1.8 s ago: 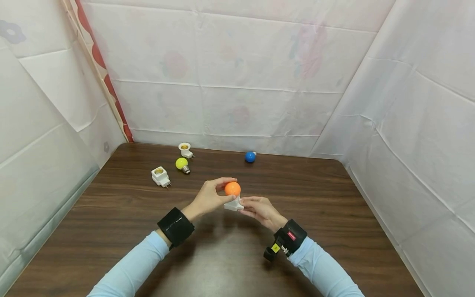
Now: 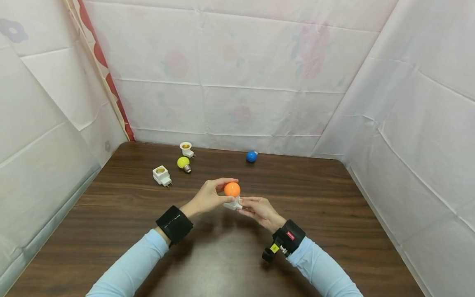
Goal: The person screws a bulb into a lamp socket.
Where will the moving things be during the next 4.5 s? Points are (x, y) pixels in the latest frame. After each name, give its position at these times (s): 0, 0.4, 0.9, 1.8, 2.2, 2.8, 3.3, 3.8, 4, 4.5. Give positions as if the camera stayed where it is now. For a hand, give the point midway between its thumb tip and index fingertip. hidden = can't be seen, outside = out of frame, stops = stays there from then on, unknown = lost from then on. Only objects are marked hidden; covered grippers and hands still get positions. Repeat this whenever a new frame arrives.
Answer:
orange light bulb: (232, 190) (233, 193) (234, 197) (228, 204) (227, 202) (224, 182) (224, 170) (224, 165) stops
white square lamp socket: (233, 204) (234, 207) (234, 209) (228, 215) (226, 213) (224, 193) (223, 180) (224, 176) stops
left hand: (229, 191) (229, 194) (226, 202) (220, 209) (219, 208) (216, 188) (216, 175) (216, 171) (216, 171) (209, 171)
right hand: (233, 201) (233, 203) (233, 206) (227, 214) (226, 213) (223, 193) (223, 179) (223, 175) stops

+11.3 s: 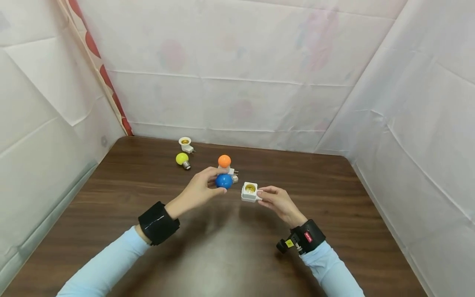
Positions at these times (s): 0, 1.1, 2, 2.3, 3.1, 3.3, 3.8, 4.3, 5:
white square lamp socket: (249, 192) (232, 195) stops
blue light bulb: (224, 181) (232, 179) stops
left hand: (221, 183) (230, 180) (233, 182) (232, 179) (229, 181) stops
right hand: (252, 193) (235, 193) stops

